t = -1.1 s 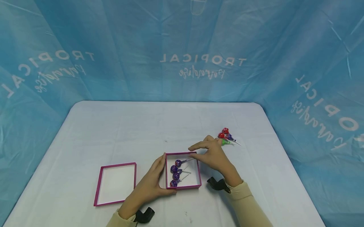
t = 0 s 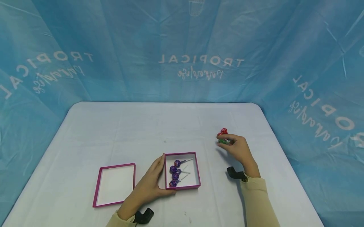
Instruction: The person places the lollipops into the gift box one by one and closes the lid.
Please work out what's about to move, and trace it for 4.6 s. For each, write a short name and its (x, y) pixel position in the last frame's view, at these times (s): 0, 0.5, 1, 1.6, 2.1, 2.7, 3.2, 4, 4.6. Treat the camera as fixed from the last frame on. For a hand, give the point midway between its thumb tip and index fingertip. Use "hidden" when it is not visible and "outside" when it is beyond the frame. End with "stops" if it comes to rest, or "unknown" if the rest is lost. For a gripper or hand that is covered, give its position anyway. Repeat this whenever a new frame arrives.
green lollipop: (222, 142) (222, 142) (222, 142) (221, 142) (221, 142) (217, 143) (211, 142) (201, 144) (195, 147)
right hand: (219, 142) (223, 143) (223, 144) (222, 144) (222, 144) (217, 144) (212, 144) (201, 146) (196, 149)

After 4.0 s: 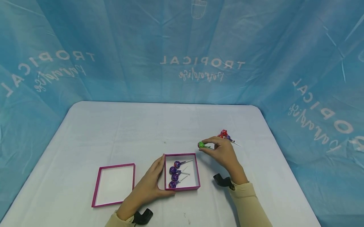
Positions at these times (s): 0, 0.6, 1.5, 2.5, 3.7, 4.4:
green lollipop: (201, 145) (196, 148) (189, 151) (183, 157) (178, 159) (178, 163)
right hand: (201, 147) (196, 150) (189, 153) (183, 159) (178, 162) (177, 164)

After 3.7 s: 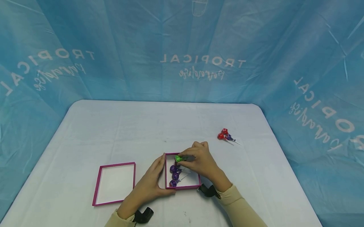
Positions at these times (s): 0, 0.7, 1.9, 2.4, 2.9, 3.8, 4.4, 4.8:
green lollipop: (179, 158) (178, 162) (178, 166) stops
right hand: (179, 161) (178, 163) (178, 169) (180, 170) (179, 170) (180, 169) (190, 152) (205, 139)

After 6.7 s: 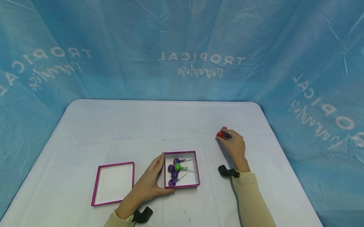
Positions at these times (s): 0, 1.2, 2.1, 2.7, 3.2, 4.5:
red lollipop: (220, 134) (214, 133) (202, 137) (192, 142) (189, 145) (177, 171)
right hand: (220, 134) (214, 134) (200, 137) (191, 142) (188, 146) (175, 174)

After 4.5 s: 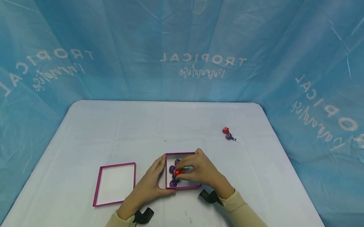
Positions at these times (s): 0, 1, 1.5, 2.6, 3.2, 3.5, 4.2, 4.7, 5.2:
right hand: (177, 175) (177, 177) (177, 177) (178, 178) (183, 170) (192, 158) (215, 139) (225, 136) (229, 136)

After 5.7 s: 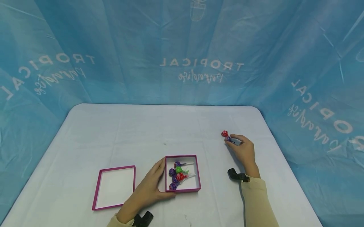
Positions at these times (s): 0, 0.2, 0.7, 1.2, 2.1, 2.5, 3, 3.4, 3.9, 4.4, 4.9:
purple lollipop: (228, 139) (228, 139) (228, 139) (227, 140) (203, 142) (195, 145) (185, 155) (179, 165) (177, 173) stops
right hand: (229, 139) (229, 140) (229, 140) (228, 140) (203, 143) (196, 148) (186, 158) (181, 167) (177, 174) (177, 178) (179, 179)

